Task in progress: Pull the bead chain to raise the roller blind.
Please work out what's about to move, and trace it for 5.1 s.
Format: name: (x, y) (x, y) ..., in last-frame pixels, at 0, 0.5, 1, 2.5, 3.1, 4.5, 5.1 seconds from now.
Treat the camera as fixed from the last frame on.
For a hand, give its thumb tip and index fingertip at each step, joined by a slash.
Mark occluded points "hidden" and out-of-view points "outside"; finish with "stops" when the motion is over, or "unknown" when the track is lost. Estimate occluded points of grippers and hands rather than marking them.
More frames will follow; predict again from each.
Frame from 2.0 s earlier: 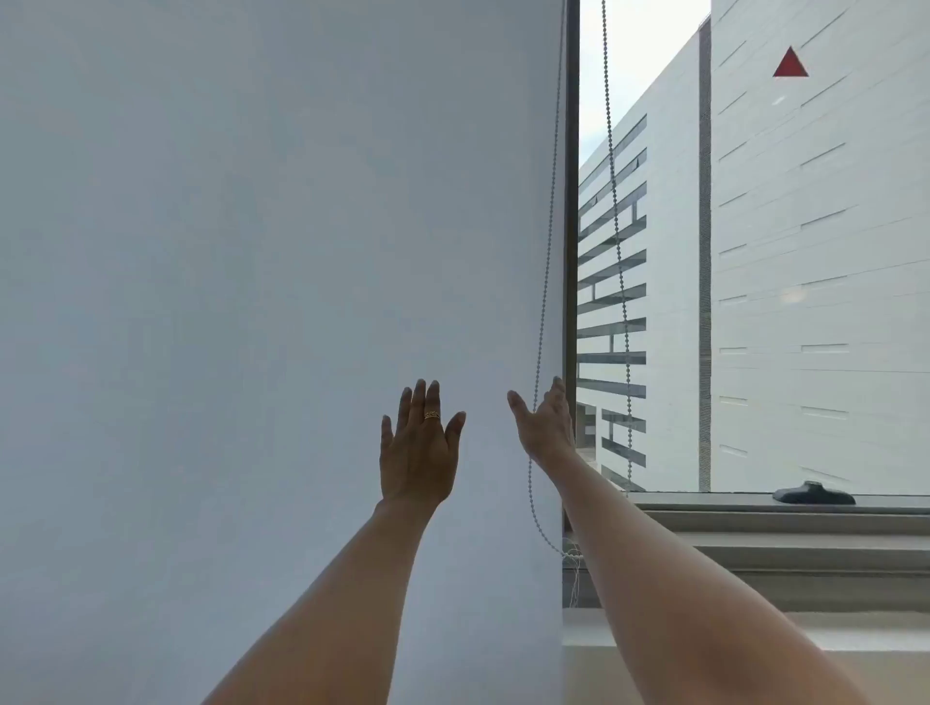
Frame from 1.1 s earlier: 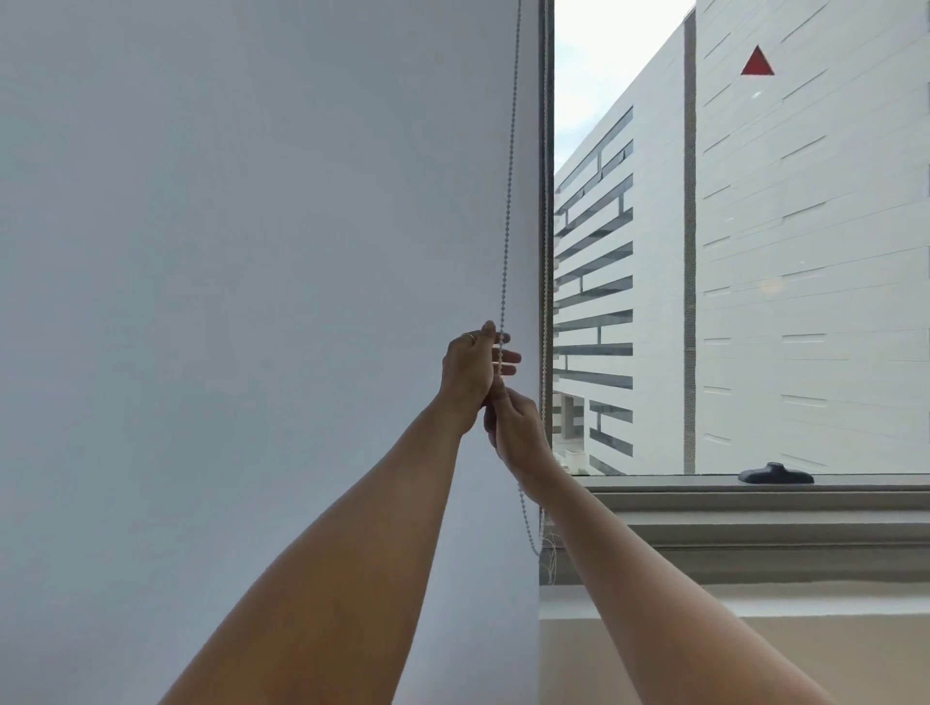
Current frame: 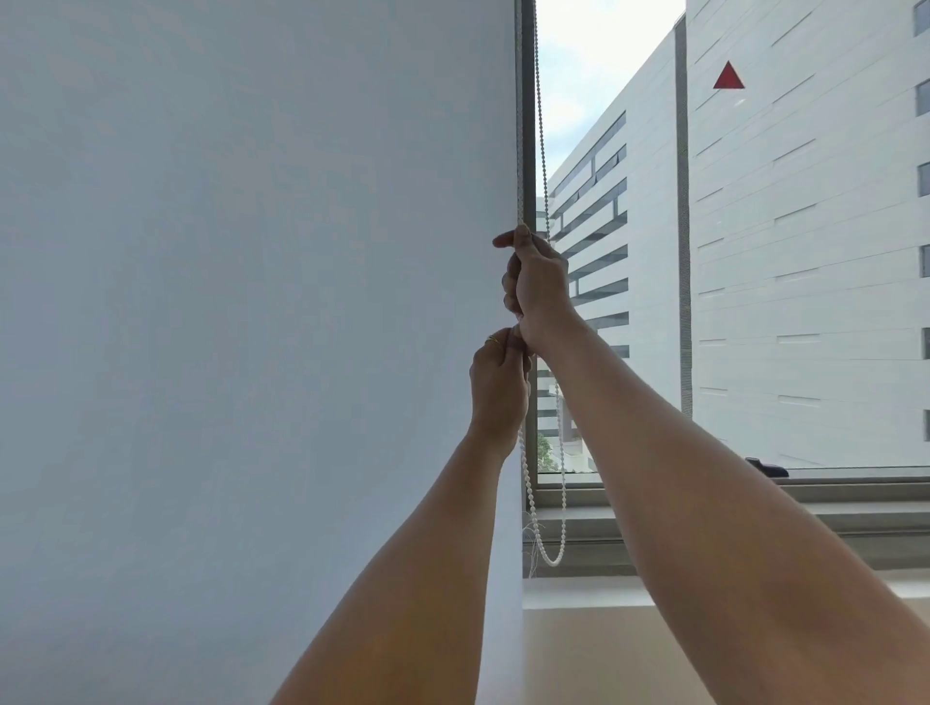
white bead chain: (523, 313) (538, 270) (512, 334) (513, 249) (493, 231) (507, 261) (494, 215)
grey roller blind: (259, 349) (267, 354) (268, 347) (236, 366) (239, 358) (226, 332) (218, 309)
left hand: (513, 344)/(522, 365) (518, 346)/(546, 370) (508, 220)/(535, 238) (473, 334)/(517, 358) (489, 246)/(511, 270) (479, 272)/(509, 266) (493, 234)/(523, 245)
right hand: (520, 230)/(495, 246) (538, 285)/(518, 301) (508, 366)/(491, 389) (511, 261)/(490, 280) (479, 366)/(464, 391) (503, 281)/(479, 300) (474, 365)/(450, 383)

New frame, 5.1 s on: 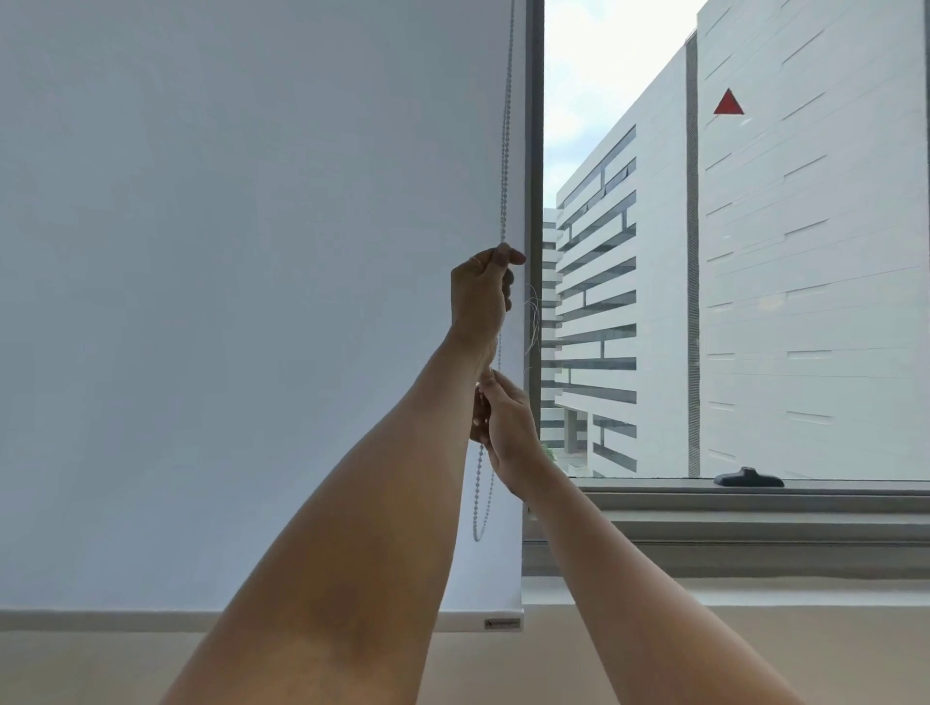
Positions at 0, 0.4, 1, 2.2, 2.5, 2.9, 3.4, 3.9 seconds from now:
white bead chain: (503, 235) (502, 279) (518, 258) (495, 298) (504, 384) (505, 297) (481, 370) (487, 270)
grey roller blind: (262, 313) (257, 305) (267, 299) (263, 269) (263, 262) (266, 259) (273, 244) (272, 232)
left hand: (501, 252)/(528, 262) (498, 307)/(517, 334) (501, 389)/(524, 422) (493, 335)/(515, 352) (504, 422)/(520, 444) (482, 394)/(512, 406) (487, 260)/(509, 274) (486, 285)/(506, 304)
right hand: (482, 368)/(461, 382) (519, 239)/(490, 254) (515, 270)/(507, 302) (506, 264)/(477, 278) (504, 273)/(491, 306) (501, 307)/(497, 343) (476, 387)/(473, 424) (511, 323)/(474, 340)

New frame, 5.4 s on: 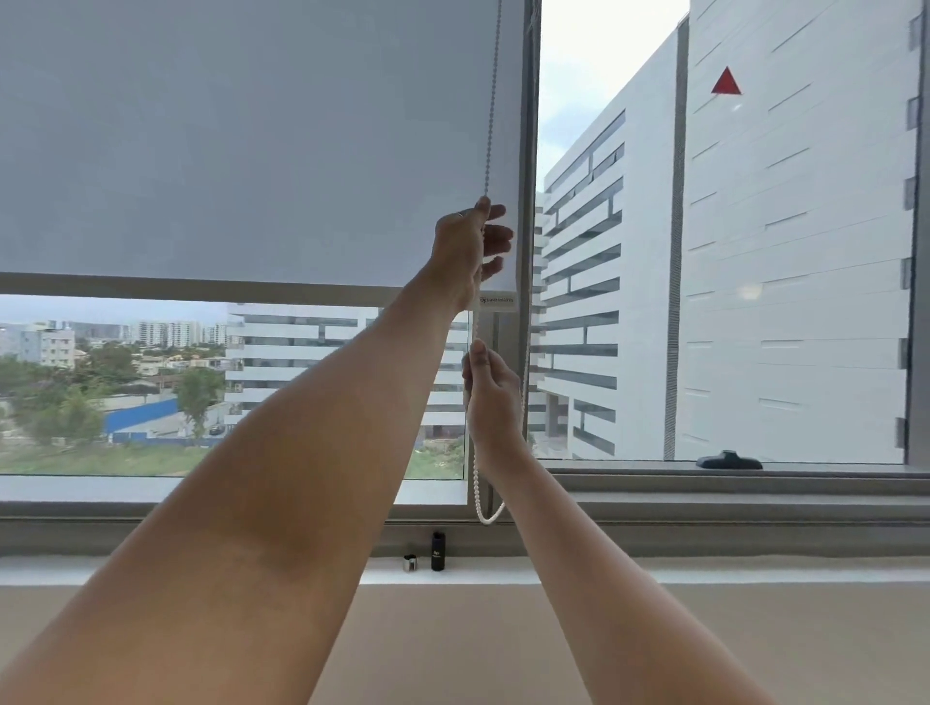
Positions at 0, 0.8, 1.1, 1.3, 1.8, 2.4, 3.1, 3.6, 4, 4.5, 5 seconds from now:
white bead chain: (477, 313) (495, 253) (494, 293) (501, 328) (504, 256) (472, 328) (483, 291) (522, 235) (503, 269) (477, 221) (468, 254)
grey roller blind: (260, 151) (242, 118) (233, 107) (231, 99) (244, 95) (239, 75) (231, 59) (240, 55) (249, 46) (241, 29) (226, 10)
left hand: (482, 205)/(511, 219) (492, 285)/(506, 314) (488, 330)/(504, 360) (506, 359)/(518, 390) (468, 274)/(505, 285) (473, 219)/(495, 243) (481, 343)/(495, 366) (505, 357)/(520, 385) (475, 246)/(503, 257) (475, 235)/(499, 244) (467, 279)/(486, 287)
right hand: (474, 342)/(468, 376) (512, 261)/(482, 278) (498, 219)/(472, 236) (508, 239)/(484, 259) (500, 269)/(481, 286) (458, 354)/(443, 383) (490, 242)/(470, 255) (520, 248)/(499, 262) (501, 292)/(484, 300) (466, 342)/(449, 362) (472, 331)/(455, 327)

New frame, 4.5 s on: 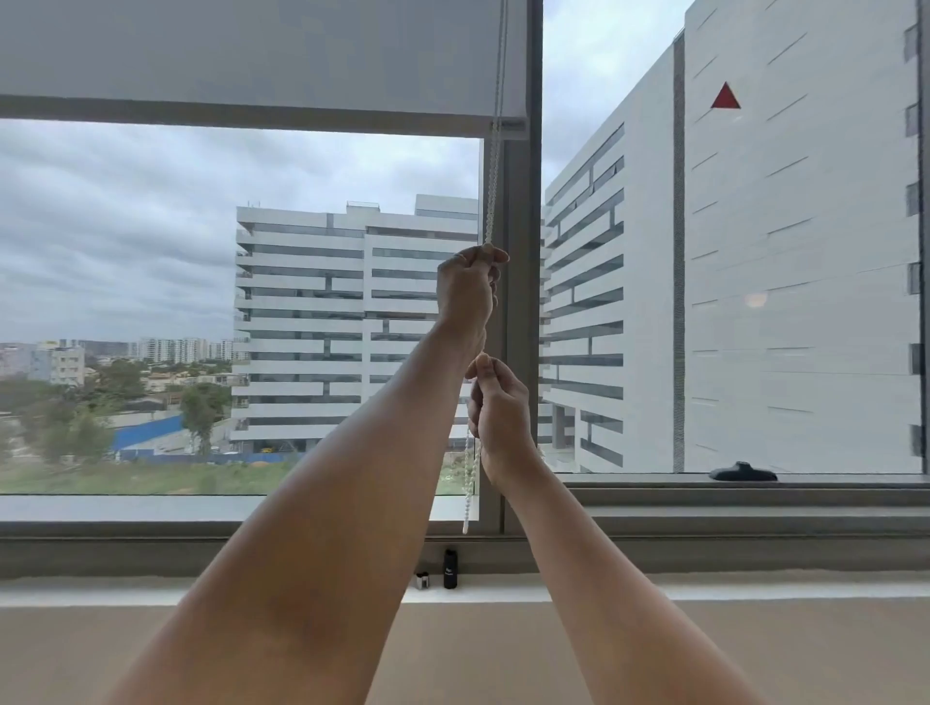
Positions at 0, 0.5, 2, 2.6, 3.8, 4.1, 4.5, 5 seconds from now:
white bead chain: (488, 240) (480, 272) (483, 331) (511, 263) (510, 300) (489, 366) (511, 239) (522, 348)
grey roller blind: (263, 64) (249, 46) (257, 7) outside hidden hidden hidden hidden
left hand: (486, 253)/(510, 261) (479, 296)/(499, 304) (487, 233)/(511, 249) (509, 287)/(525, 313) (509, 227)/(529, 245) (502, 254)/(524, 282) (506, 251)/(519, 290) (522, 389)/(530, 427)
right hand: (479, 358)/(463, 379) (485, 347)/(468, 344) (473, 370)/(452, 383) (528, 304)/(506, 317) (503, 342)/(487, 344) (485, 410)/(467, 422) (505, 378)/(486, 388) (524, 241)/(507, 256)

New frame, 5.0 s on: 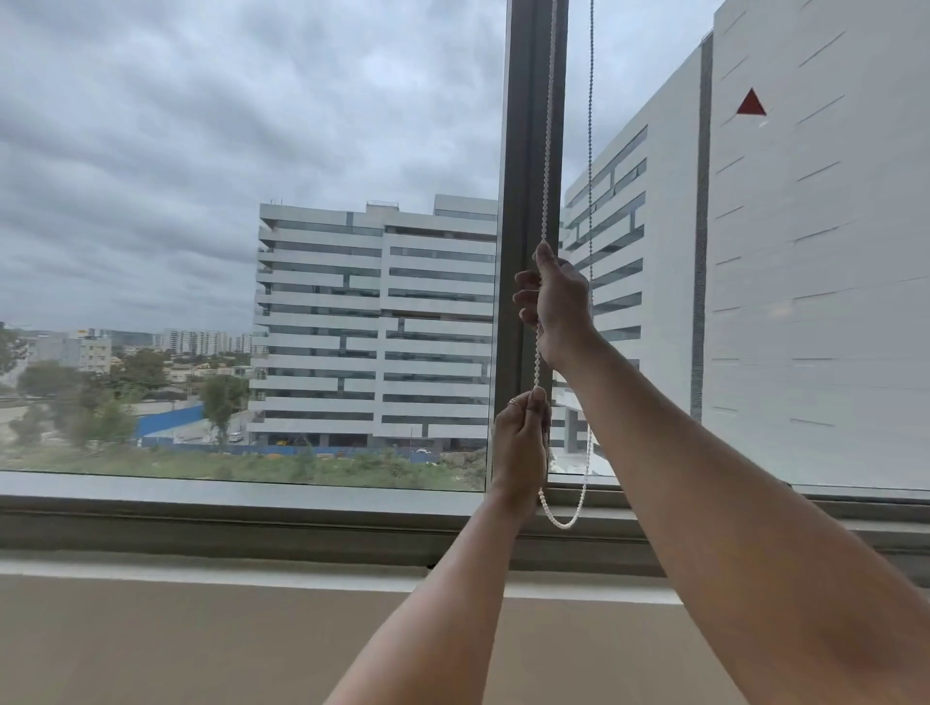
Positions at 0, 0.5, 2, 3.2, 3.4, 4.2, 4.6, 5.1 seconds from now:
white bead chain: (538, 349) (531, 270) (528, 363) (515, 268) (514, 279) (531, 311) (524, 323) (519, 279)
left hand: (536, 388)/(542, 425) (520, 402)/(544, 429) (525, 401)/(537, 429) (514, 281)/(531, 303) (511, 295)/(527, 319) (529, 441)/(542, 465) (510, 386)/(540, 387) (515, 293)/(536, 305)
right hand: (542, 246)/(526, 260) (525, 287)/(509, 304) (534, 276)/(511, 292) (500, 388)/(485, 410) (511, 383)/(489, 403) (530, 329)/(511, 343) (522, 341)/(506, 359) (507, 363)/(495, 383)

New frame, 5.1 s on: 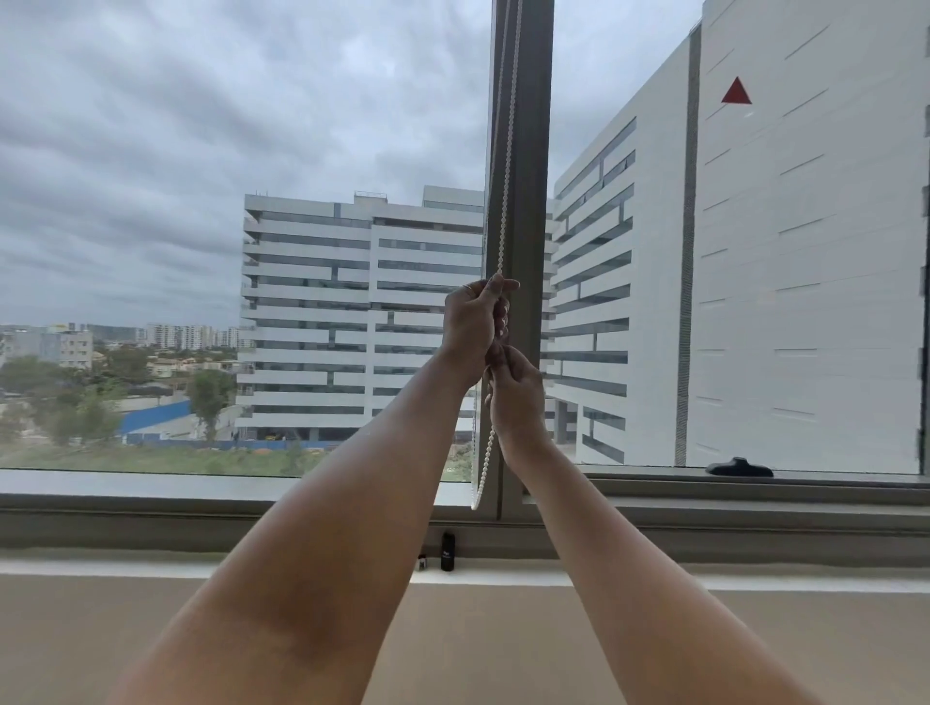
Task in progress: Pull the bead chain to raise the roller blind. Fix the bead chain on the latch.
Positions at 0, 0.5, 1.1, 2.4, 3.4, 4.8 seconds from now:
white bead chain: (501, 265) (507, 270) (509, 294) (526, 283) (533, 379) (506, 417)
left hand: (498, 279)/(519, 291) (507, 288)/(522, 302) (507, 332)/(523, 341) (528, 366)/(544, 380) (525, 422)/(538, 437) (453, 490)/(456, 492)
right hand: (491, 349)/(478, 369) (503, 353)/(490, 377) (517, 266)/(499, 279) (523, 295)/(505, 305) (535, 316)/(518, 325) (471, 490)/(473, 500)

